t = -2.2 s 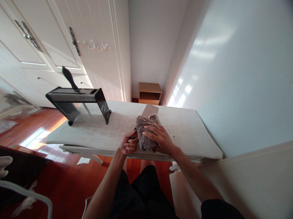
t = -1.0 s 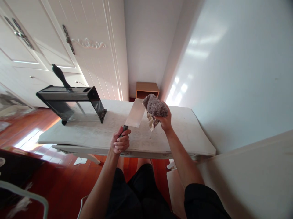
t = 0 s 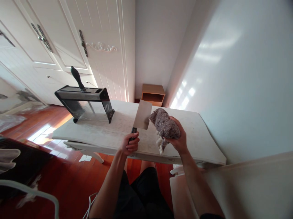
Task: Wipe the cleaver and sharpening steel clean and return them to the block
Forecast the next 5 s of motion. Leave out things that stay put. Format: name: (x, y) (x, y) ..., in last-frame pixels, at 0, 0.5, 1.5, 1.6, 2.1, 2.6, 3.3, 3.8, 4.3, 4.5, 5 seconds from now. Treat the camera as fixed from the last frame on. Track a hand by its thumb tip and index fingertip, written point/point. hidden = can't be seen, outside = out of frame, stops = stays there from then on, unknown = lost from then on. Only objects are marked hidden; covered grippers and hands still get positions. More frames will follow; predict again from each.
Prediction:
steel cleaver with black handle: (141, 117) (149, 108) (148, 117) (146, 118) (147, 121) (141, 131) (147, 121) (146, 119) (143, 113) (148, 109) (143, 106)
fluffy gray-brown and cream cloth: (163, 126) (140, 124) (151, 139) (154, 141) (170, 128) (150, 119) (157, 128) (164, 134) stops
left hand: (137, 134)/(134, 137) (138, 136)/(131, 144) (141, 139)/(135, 143) (141, 139)/(139, 139) (141, 137)/(136, 141) (142, 139)/(140, 139) (142, 137)/(135, 141) (138, 134)/(139, 141) (149, 133)/(149, 129) (150, 134)/(147, 128) (139, 123)/(140, 129)
right hand: (164, 135)/(171, 119) (146, 132)/(134, 125) (158, 144)/(146, 138) (161, 146)/(149, 140) (169, 136)/(172, 120) (151, 125)/(151, 112) (156, 134)/(161, 123) (161, 139)/(168, 128) (162, 140)/(170, 130) stops

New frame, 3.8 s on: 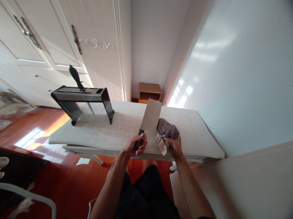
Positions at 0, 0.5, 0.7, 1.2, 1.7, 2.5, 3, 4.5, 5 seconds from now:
steel cleaver with black handle: (150, 119) (147, 113) (151, 109) (147, 105) (138, 112) (134, 120) (135, 122) (138, 126) (145, 124)
fluffy gray-brown and cream cloth: (167, 133) (167, 133) (168, 134) (169, 134) (170, 134) (154, 134) (165, 136) hidden (168, 147)
left hand: (143, 134)/(144, 141) (154, 133)/(152, 128) (154, 133)/(151, 127) (145, 123)/(145, 129) (147, 125)/(145, 125) (149, 127)/(149, 131) (149, 127)/(149, 129) (143, 129)/(143, 130) (156, 129)/(156, 130)
right hand: (164, 138)/(170, 127) (166, 138)/(172, 128) (167, 139)/(173, 128) (168, 139)/(173, 128) (169, 139)/(174, 130) (156, 146)/(153, 133) (169, 146)/(165, 134) unknown

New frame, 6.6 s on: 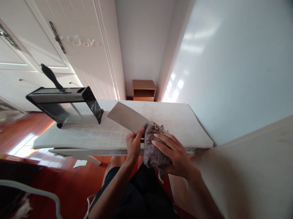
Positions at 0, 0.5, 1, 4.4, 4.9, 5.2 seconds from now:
steel cleaver with black handle: (130, 119) (128, 119) (138, 120) (138, 114) (142, 118) (151, 111)
fluffy gray-brown and cream cloth: (156, 147) (162, 146) (168, 146) (176, 135) (160, 129) (146, 133)
left hand: (143, 128)/(144, 134) (141, 129)/(142, 134) (149, 133)/(148, 137) (136, 124)/(136, 129) (138, 132)/(135, 126) (142, 139)/(138, 132)
right hand: (158, 161)/(154, 142) (165, 157)/(159, 139) (169, 153)/(161, 133) (185, 137)/(179, 135) (159, 136)/(166, 119) (148, 144)/(151, 124)

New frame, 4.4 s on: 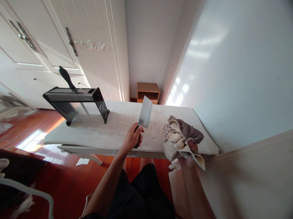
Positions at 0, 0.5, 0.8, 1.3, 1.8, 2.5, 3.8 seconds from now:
steel cleaver with black handle: (144, 116) (147, 120) (157, 113) (162, 112) (152, 127) (147, 127) (102, 104)
fluffy gray-brown and cream cloth: (181, 139) (165, 132) (152, 135) (155, 127) (168, 120) (161, 123) (176, 131)
left hand: (142, 126)/(142, 131) (143, 133)/(141, 128) (147, 140)/(143, 134) (150, 140)/(145, 138) (147, 142)/(147, 138) (141, 142)/(143, 138) (78, 132)/(73, 125)
right hand: (190, 141)/(184, 139) (165, 138)/(172, 123) (153, 145)/(157, 126) (154, 136)/(157, 122) (168, 123)/(174, 112) (164, 132)/(161, 120) (174, 135)/(183, 126)

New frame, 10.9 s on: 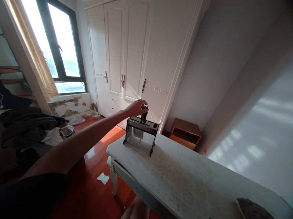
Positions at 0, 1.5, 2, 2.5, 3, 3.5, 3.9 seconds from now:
sharpening steel with black handle: (144, 117) (150, 102) (155, 89) (189, 117) (200, 163) (196, 162) (201, 168)
left hand: (147, 111)/(147, 106) (156, 93)/(152, 91) (162, 73)/(158, 71) (197, 96)/(192, 95) (190, 143)/(179, 138) (177, 166)/(178, 166) (185, 179)/(187, 175)

